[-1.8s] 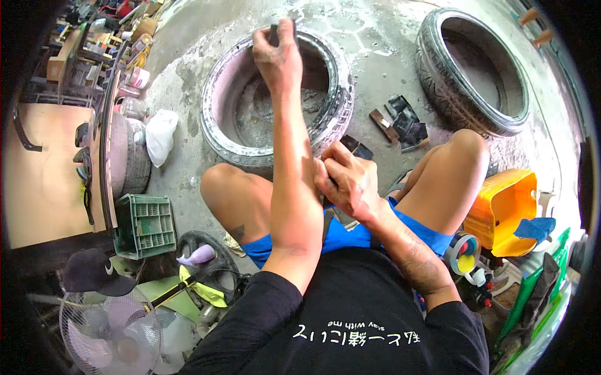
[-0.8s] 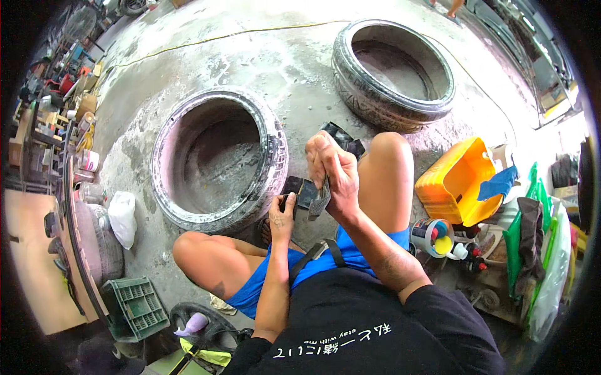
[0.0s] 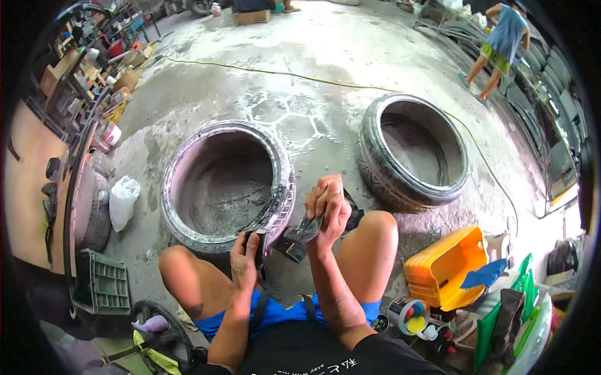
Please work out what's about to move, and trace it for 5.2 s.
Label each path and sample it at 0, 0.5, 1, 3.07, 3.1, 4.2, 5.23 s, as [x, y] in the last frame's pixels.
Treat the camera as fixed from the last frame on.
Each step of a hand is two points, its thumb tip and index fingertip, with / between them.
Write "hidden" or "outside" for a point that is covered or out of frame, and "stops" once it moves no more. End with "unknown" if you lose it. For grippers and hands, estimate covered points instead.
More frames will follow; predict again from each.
grey sanding block: [254, 244] [237, 226] [254, 218] [261, 222] [258, 223] [253, 231] [276, 234]
worn dark sandpaper piece: [254, 246] [237, 227] [254, 219] [261, 222] [258, 223] [253, 232] [276, 235]
dark rubber squeegee card: [304, 231] [275, 221] [270, 225] [274, 230] [272, 230] [416, 252] hidden
left hand: [255, 234]/[260, 234] [247, 218]/[241, 216] [261, 215]/[251, 217] [267, 213]/[257, 216] [264, 216]/[255, 219] [259, 222]/[257, 229] [283, 228]/[279, 230]
right hand: [338, 184]/[318, 209] [282, 195]/[280, 192] [273, 199]/[272, 206] [276, 202]/[275, 206] [274, 202]/[274, 206] [426, 210]/[421, 226] [363, 298]/[365, 297]

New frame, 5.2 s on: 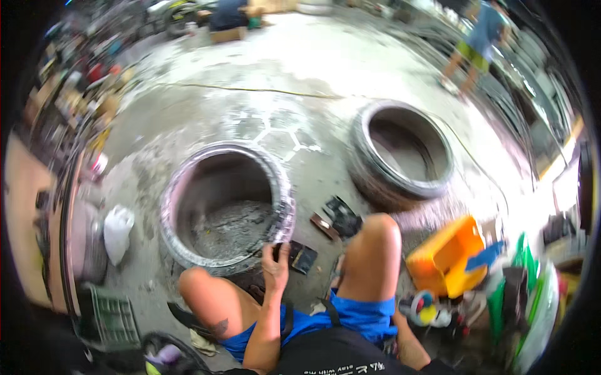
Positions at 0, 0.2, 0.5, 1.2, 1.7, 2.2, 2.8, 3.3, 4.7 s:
grey sanding block: [279, 251] [266, 255] [279, 244] [244, 259] [244, 261] [256, 245] [254, 245] [243, 240] [248, 229]
worn dark sandpaper piece: [279, 252] [266, 256] [279, 245] [244, 260] [244, 262] [255, 246] [254, 245] [242, 241] [248, 229]
dark rubber squeegee card: hidden hidden hidden [338, 231] [272, 240] hidden hidden hidden hidden
left hand: [285, 244]/[281, 247] [272, 247]/[267, 252] [276, 244]/[271, 247] [247, 251]/[244, 256] [250, 255]/[242, 252] [261, 238]/[256, 235] [260, 234]/[252, 240] [251, 231]/[243, 236] [254, 225]/[247, 231]
right hand: [370, 296]/[371, 295] [371, 290]/[373, 289] [388, 284]/[387, 281] [344, 198]/[337, 196] [266, 208]/[271, 216] [267, 214]/[269, 224] stops

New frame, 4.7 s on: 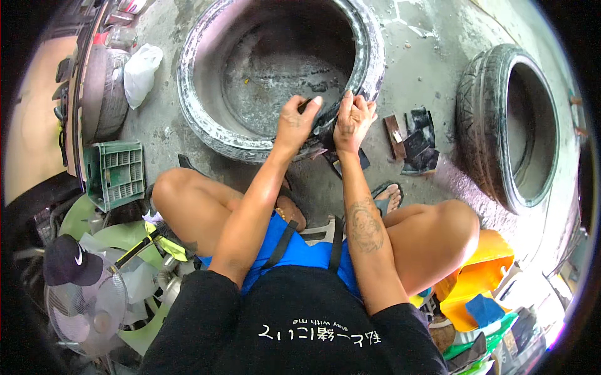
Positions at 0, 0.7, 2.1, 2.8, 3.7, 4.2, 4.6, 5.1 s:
grey sanding block: [307, 107] [303, 108] [321, 123] [313, 132] [312, 127] [308, 128] [312, 120] [309, 129]
worn dark sandpaper piece: [306, 107] [302, 108] [320, 123] [313, 132] [311, 128] [307, 129] [311, 121] [308, 130]
left hand: [317, 107]/[304, 108] [317, 105]/[305, 111] [330, 120]/[319, 119] [328, 119]/[316, 119] [326, 119]/[313, 120] [320, 116]/[306, 120] [323, 119]/[310, 123] [317, 121]/[303, 124]

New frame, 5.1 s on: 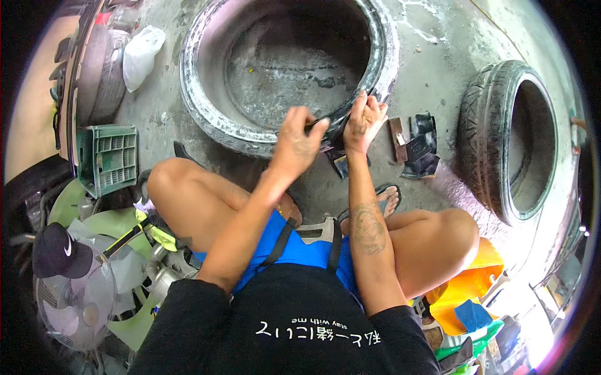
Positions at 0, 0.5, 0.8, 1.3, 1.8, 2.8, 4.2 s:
grey sanding block: [313, 125] [313, 129] [315, 119] [319, 128] [318, 102] [264, 146] [267, 187]
worn dark sandpaper piece: [312, 126] [312, 130] [314, 120] [318, 129] [316, 103] [263, 146] [267, 187]
left hand: [322, 118]/[308, 120] [327, 119]/[314, 121] [327, 114]/[314, 115] [333, 119]/[319, 121] [324, 97]/[313, 101] [273, 137]/[273, 135] [274, 171]/[272, 162]
right hand: [358, 96]/[353, 107] [357, 94]/[350, 107] [357, 94]/[349, 107] [357, 95]/[350, 108] [354, 91]/[347, 104] [386, 257]/[389, 252] [428, 242]/[412, 246]

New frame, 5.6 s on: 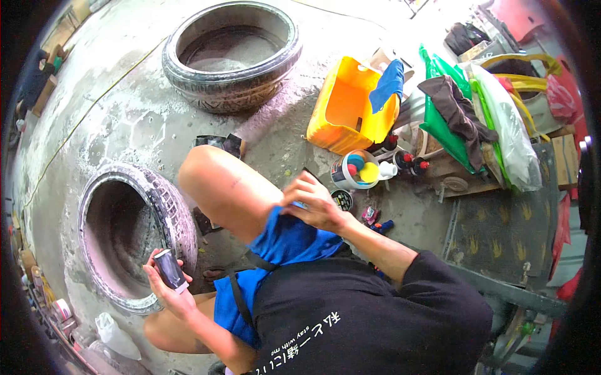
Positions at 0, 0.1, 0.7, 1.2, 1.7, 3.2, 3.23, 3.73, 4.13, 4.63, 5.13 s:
grey sanding block: [170, 270] [171, 272] [186, 288] [164, 304] [204, 248] [173, 261] [173, 263] [188, 261] [185, 268] [172, 279] [168, 275]
worn dark sandpaper piece: [170, 270] [171, 271] [184, 285] [146, 195] [234, 149] [222, 155] stops
black sandpaper sheet with tan backing: [207, 222] [207, 222] [207, 222] [207, 222] [207, 222] [179, 226] [179, 228] [194, 240] [193, 247] stops
left hand: [143, 269]/[155, 251] [143, 270]/[156, 253] [159, 283]/[172, 265] [138, 300]/[150, 287] [212, 244]/[208, 245] [171, 251]/[170, 245] [171, 253]/[170, 246] [200, 255]/[176, 249] [204, 262]/[179, 251] [174, 269]/[166, 267] [172, 266]/[169, 266]
right hand: [283, 217]/[283, 209] [266, 214]/[267, 206] [191, 286]/[173, 270] [180, 201]/[184, 181] [232, 143]/[240, 141] [199, 173]/[188, 148] [194, 196]/[183, 169] [196, 246]/[190, 236] [208, 256]/[190, 240] [213, 250]/[195, 238] [192, 220]/[191, 229]

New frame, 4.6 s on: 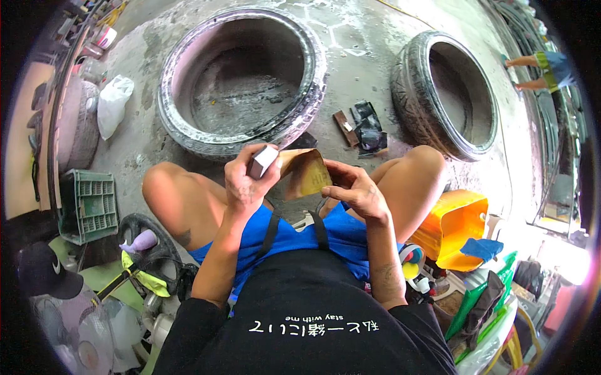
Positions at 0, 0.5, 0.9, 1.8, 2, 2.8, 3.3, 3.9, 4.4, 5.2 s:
grey sanding block: [263, 161] [256, 151] [272, 176] [275, 182] [264, 163] [242, 130] [254, 141] [228, 137] [237, 134] [289, 130]
black sandpaper sheet with tan backing: [306, 172] [304, 169] [304, 166] [289, 180] [269, 165] [243, 132] [254, 143] [228, 142] [239, 138] [294, 131]
small black rectangular sheet: hidden hidden hidden hidden hidden [310, 158] [310, 164] [403, 45] hidden hidden
left hand: [278, 159]/[273, 149] [272, 151]/[266, 146] [270, 149]/[277, 151] [268, 156]/[291, 156] [261, 150]/[272, 139] [241, 128]/[235, 108] [260, 138]/[253, 120] [228, 127]/[229, 111] [245, 125]/[242, 111] [298, 127]/[291, 113]
right hand: [324, 193]/[315, 164] [341, 158]/[326, 158] [315, 170]/[317, 151] [308, 178]/[301, 166] [294, 155]/[295, 147] [312, 159]/[321, 153] [312, 166]/[324, 159] [412, 52]/[420, 53] [468, 215]/[468, 218] [421, 215]/[421, 212]

